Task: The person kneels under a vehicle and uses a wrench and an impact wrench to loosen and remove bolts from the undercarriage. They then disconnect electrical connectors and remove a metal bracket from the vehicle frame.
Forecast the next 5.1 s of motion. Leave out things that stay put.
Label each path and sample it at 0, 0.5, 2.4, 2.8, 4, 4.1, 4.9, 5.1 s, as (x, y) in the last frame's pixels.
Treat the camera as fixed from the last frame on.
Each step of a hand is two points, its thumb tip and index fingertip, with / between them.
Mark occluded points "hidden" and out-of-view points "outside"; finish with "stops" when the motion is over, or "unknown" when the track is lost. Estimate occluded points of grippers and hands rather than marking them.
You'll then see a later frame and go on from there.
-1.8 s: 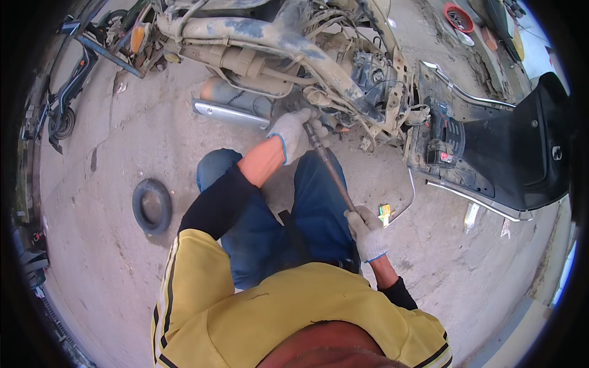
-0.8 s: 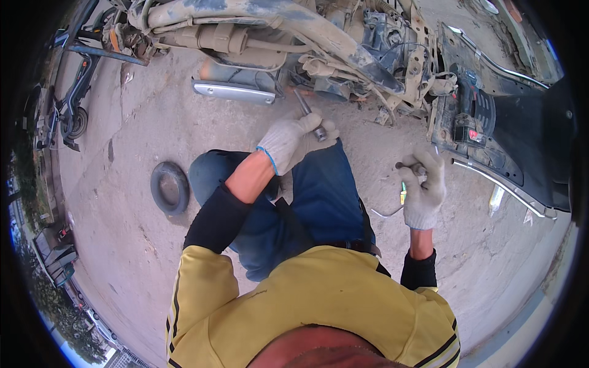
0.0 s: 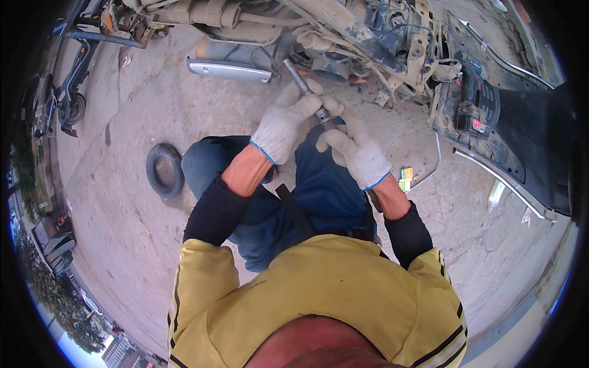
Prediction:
long rusty metal extension bar: (331, 130) (335, 175) (288, 84) (290, 81) (301, 71) (304, 68) (299, 72) (292, 71)
left hand: (316, 95)/(317, 90) (307, 91)/(313, 92) (301, 51)/(316, 51) (309, 55)/(324, 54) (275, 44)/(277, 33) (277, 43)/(280, 32) (260, 44)/(262, 33) (254, 45)/(256, 35)
right hand: (329, 133)/(332, 106) (316, 120)/(315, 105) (283, 94)/(284, 87) (283, 89)/(274, 90) (302, 80)/(289, 68) (305, 78)/(292, 65) (310, 86)/(288, 76) (305, 85)/(281, 76)

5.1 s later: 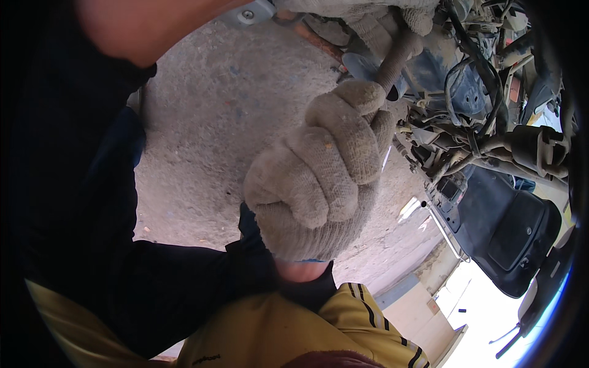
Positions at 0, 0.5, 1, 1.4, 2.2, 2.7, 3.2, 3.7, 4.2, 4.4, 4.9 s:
long rusty metal extension bar: (391, 69) (398, 70) (388, 78) (370, 82) (339, 61) (319, 61) (318, 75) hidden hidden hidden hidden
left hand: outside outside outside/(405, 1) (415, 60)/(395, 44) (365, 35)/(355, 41) (351, 45)/(329, 39) (337, 43)/(328, 42) unknown
right hand: (391, 119)/(378, 72) (401, 120)/(396, 75) (391, 115)/(378, 73) (378, 106)/(347, 80) (346, 79)/(326, 70) (330, 80)/(299, 76) (334, 89)/(303, 82) (284, 115)/(269, 110) (205, 169)/(221, 127) (200, 165)/(219, 123) (210, 162)/(230, 122)

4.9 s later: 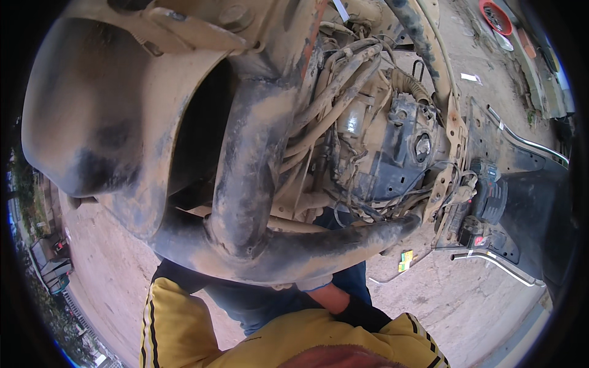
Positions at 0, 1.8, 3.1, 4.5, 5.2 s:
long rusty metal extension bar: hidden (341, 263) (355, 223) (336, 233) (341, 240)
steel socket with short shaft: hidden (348, 215) (361, 161) stops
right hand: (281, 263)/(287, 243) (334, 287)/(330, 281) (350, 241)/(341, 237) (333, 246)/(324, 242) (345, 249)/(329, 251)

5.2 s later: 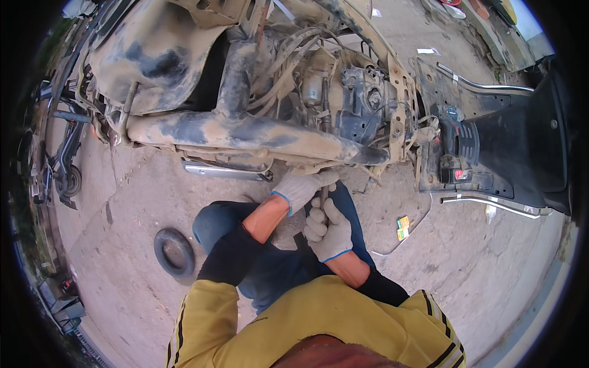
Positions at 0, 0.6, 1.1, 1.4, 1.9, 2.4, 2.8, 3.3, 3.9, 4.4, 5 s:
left hand: (332, 174)/(334, 176) (333, 179)/(338, 180) (332, 179)/(338, 180) (331, 183)/(328, 185) (332, 182)/(328, 185) (334, 183)/(332, 181) (334, 182)/(329, 189) (330, 184)/(327, 182) (337, 183)/(332, 188) (335, 179)/(335, 181) (331, 178)/(339, 178)
right hand: (331, 199)/(317, 203) (334, 197)/(322, 203) (334, 196)/(323, 202) (329, 199)/(315, 204) (333, 197)/(318, 200) (330, 201)/(320, 205) (333, 196)/(319, 200) (330, 201)/(319, 203) (340, 196)/(328, 199) (338, 198)/(323, 202) (338, 199)/(323, 200)

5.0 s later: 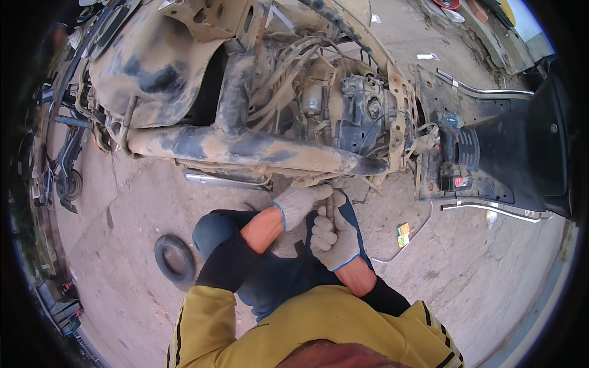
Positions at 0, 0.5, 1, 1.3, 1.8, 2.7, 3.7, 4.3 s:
right hand: (339, 208)/(324, 210) (335, 207)/(319, 210) (335, 202)/(319, 211) (337, 201)/(324, 214) (337, 198)/(329, 215) (330, 195)/(322, 212) (327, 193)/(319, 209) (333, 188)/(325, 207)

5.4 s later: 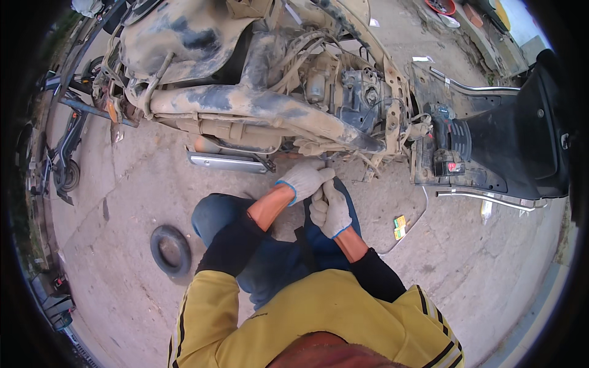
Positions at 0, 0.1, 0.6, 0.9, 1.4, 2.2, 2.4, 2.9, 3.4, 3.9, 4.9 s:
long rusty metal extension bar: (327, 167) (326, 178) (345, 225) (334, 218) (296, 170) hidden hidden hidden hidden (298, 167) hidden
steel socket with short shaft: hidden hidden (330, 170) (313, 158) (278, 142) hidden hidden hidden hidden hidden hidden
left hand: (331, 170)/(328, 177) (319, 181)/(316, 179) (289, 170)/(277, 154) (283, 123)/(289, 130) (280, 127)/(275, 141) (291, 134)/(290, 146) (296, 127)/(295, 138) (293, 139)/(296, 148) (293, 147)/(299, 156) (291, 150)/(301, 158) (318, 144)/(322, 150)
right hand: (330, 177)/(320, 197) (328, 191)/(320, 210) (345, 253)/(344, 269) (336, 249)/(333, 263) (310, 190)/(298, 201) (293, 171)/(278, 177) (293, 170)/(278, 175) (300, 164)/(279, 169) (305, 156)/(296, 173) (305, 167)/(283, 173) (294, 161)/(278, 176)

